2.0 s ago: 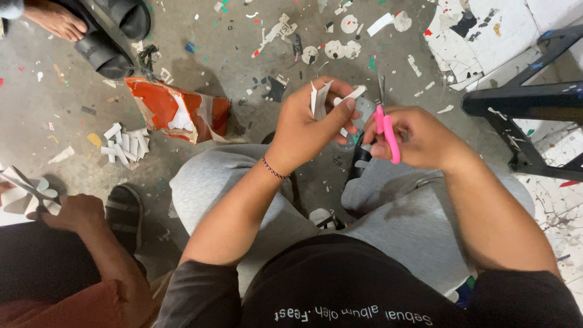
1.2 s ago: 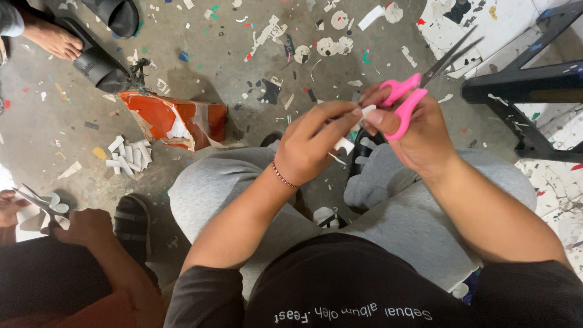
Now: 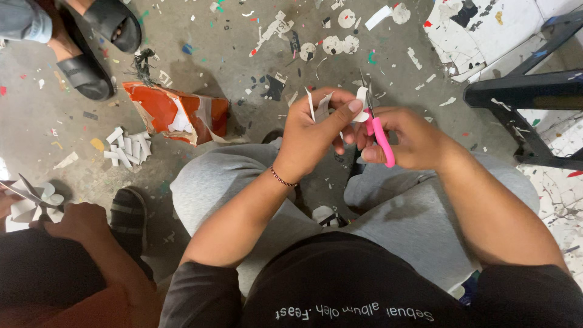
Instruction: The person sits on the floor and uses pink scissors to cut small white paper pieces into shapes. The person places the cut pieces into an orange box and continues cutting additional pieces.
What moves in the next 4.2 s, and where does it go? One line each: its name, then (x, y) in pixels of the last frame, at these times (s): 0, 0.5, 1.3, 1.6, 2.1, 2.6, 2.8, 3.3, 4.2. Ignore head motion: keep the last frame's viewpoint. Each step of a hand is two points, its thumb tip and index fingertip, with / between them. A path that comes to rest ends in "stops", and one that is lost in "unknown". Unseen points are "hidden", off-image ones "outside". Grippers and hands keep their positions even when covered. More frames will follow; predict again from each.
pink-handled scissors: (376, 126) (375, 126) (378, 126) (420, 94) (420, 114) (426, 101) (427, 104) (433, 93) (443, 85)
small white paper pieces: (359, 104) (362, 107) (354, 106) (358, 108) (346, 117) (366, 115) (364, 116) (364, 108) (368, 107)
left hand: (355, 105)/(357, 107) (358, 108)/(361, 110) (353, 111)/(350, 108) (356, 114)/(354, 109) (356, 131)/(356, 120) (351, 127)/(364, 109) (360, 132)/(368, 106) (357, 115)/(366, 101) (360, 119)/(363, 111)
right hand: (366, 158)/(365, 147) (367, 157)/(362, 144) (376, 166)/(374, 155) (374, 118)/(375, 109) (374, 119)/(378, 114) (379, 121)/(380, 113) (379, 117)/(382, 112) (385, 114)/(386, 109) (389, 109)/(391, 105)

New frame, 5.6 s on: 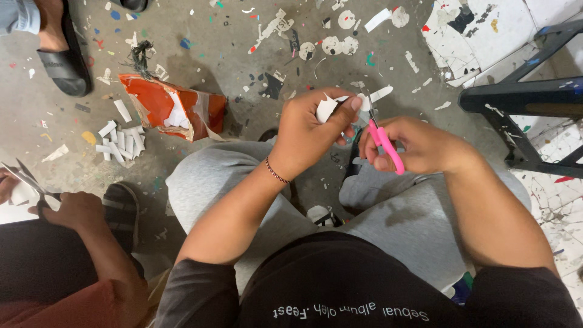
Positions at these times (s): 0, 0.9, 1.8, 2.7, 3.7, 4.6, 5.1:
pink-handled scissors: (378, 134) (379, 135) (379, 134) (393, 151) (372, 176) (370, 184) (370, 185)
small white paper pieces: (363, 101) (362, 103) (362, 104) (357, 112) (344, 153) (343, 167) (343, 168)
left hand: (358, 102)/(359, 103) (358, 104)/(359, 103) (358, 103)/(359, 104) (349, 112)/(348, 113) (340, 146)/(338, 150) (340, 161)/(338, 161) (342, 162)/(341, 163)
right hand: (376, 172)/(374, 163) (378, 174)/(377, 164) (377, 174)/(380, 164) (407, 190)/(402, 178) (399, 206)/(390, 204) (398, 222)/(397, 208) (400, 226)/(397, 207)

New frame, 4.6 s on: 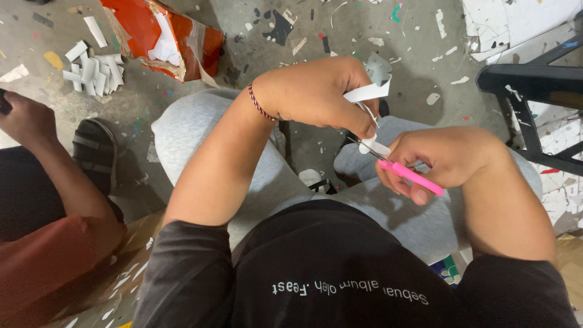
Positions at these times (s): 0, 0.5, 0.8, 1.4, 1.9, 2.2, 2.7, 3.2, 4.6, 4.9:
pink-handled scissors: (392, 166) (390, 167) (391, 163) (504, 72) (503, 83) (501, 79) (498, 83) (512, 82) (487, 99) (485, 101)
small white paper pieces: (370, 144) (369, 145) (371, 140) (412, 74) (416, 97) (416, 97) (414, 98) (424, 105) (410, 84) (411, 85)
left hand: (369, 136)/(363, 135) (370, 139)/(366, 138) (369, 133)/(368, 132) (404, 82)/(401, 75) (412, 100)/(412, 94) (412, 99)/(412, 95) (411, 101)/(410, 94) (414, 111)/(424, 97) (403, 87)/(398, 84) (403, 88)/(398, 85)
right hand: (423, 212)/(416, 194) (421, 216)/(415, 193) (422, 213)/(415, 192) (430, 101)/(433, 80) (429, 109)/(430, 97) (426, 113)/(425, 103) (422, 112)/(423, 101) (434, 116)/(433, 111) (422, 93)/(432, 82) (420, 98)/(430, 85)

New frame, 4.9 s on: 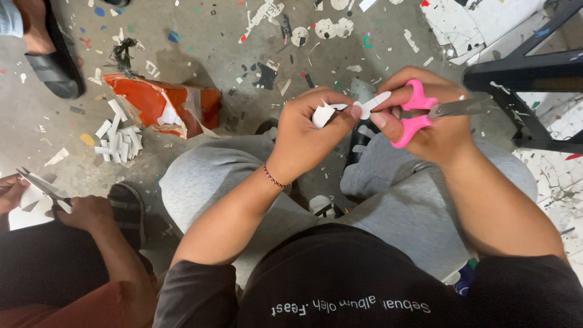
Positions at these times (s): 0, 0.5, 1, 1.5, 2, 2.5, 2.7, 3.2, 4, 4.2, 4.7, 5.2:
pink-handled scissors: (428, 111) (424, 115) (427, 115) (425, 114) (405, 113) (442, 83) (437, 84) (436, 81) (432, 90) (444, 86) (429, 99) (420, 103)
small white paper pieces: (363, 108) (363, 110) (365, 111) (368, 113) (367, 110) (363, 100) (359, 99) (364, 96) (367, 103) (362, 96) (366, 96) (364, 103)
left hand: (356, 111)/(353, 109) (356, 114)/(353, 108) (358, 116)/(354, 115) (363, 125)/(359, 117) (362, 124)/(359, 114) (361, 108)/(356, 105) (358, 107)/(353, 103) (360, 108)/(359, 99) (354, 113)/(355, 107) (351, 105)/(350, 100) stops
right hand: (373, 118)/(378, 105) (370, 118)/(378, 107) (371, 122)/(380, 107) (373, 121)/(381, 111) (374, 112)/(380, 103) (392, 103)/(394, 98) (391, 104)/(397, 99) (378, 109)/(376, 97) (380, 104)/(383, 103) (380, 104)/(380, 98) (376, 106)/(380, 97) (372, 116)/(375, 106)

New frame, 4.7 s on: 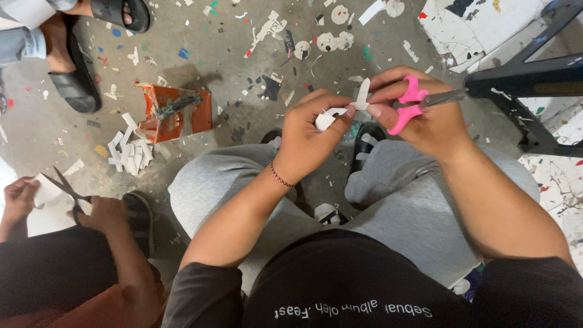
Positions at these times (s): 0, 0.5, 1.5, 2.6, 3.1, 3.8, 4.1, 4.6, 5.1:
pink-handled scissors: (419, 102) (411, 106) (388, 116) (381, 114) (396, 92) (394, 98) (379, 113) (391, 104) (380, 94)
small white paper pieces: (360, 101) (358, 108) (342, 89) (333, 89) (350, 107) (352, 106) (336, 92) (337, 100) (340, 105)
left hand: (349, 113)/(350, 106) (346, 112)/(349, 107) (338, 95)/(342, 95) (338, 99)/(335, 95) (345, 111)/(351, 106) (351, 110)/(350, 100) (336, 96)/(337, 90) (344, 102)/(341, 98) (349, 109)/(350, 100)
right hand: (370, 110)/(374, 101) (367, 120)/(369, 110) (364, 158)/(351, 81) (375, 137)/(367, 121) (372, 117)/(369, 100) (367, 121)/(364, 108) (367, 137)/(359, 123) (374, 123)/(371, 118) (365, 118)/(364, 105)

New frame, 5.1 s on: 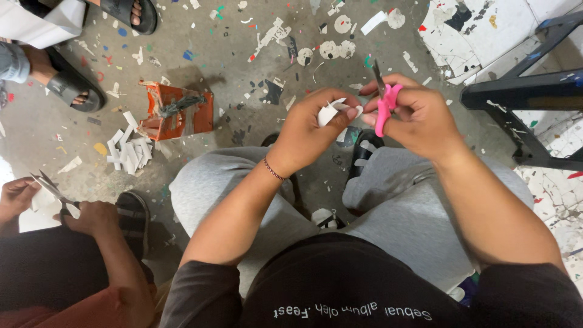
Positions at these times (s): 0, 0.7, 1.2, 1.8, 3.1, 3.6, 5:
pink-handled scissors: (384, 100) (378, 114) (376, 129) (371, 142) (375, 144) stops
small white paper pieces: (346, 109) (322, 92) (312, 92) (318, 104) (322, 111) stops
left hand: (355, 113)/(356, 105) (330, 97)/(329, 86) (320, 94)/(322, 83) (330, 106)/(332, 96) (333, 112)/(338, 102) (334, 117)/(340, 106) (335, 115)/(341, 106)
right hand: (369, 123)/(369, 111) (370, 137)/(362, 126) (376, 160)/(362, 145) (376, 171)/(371, 165) (381, 172)/(377, 168) (384, 172)/(378, 168) (389, 174)/(387, 172)

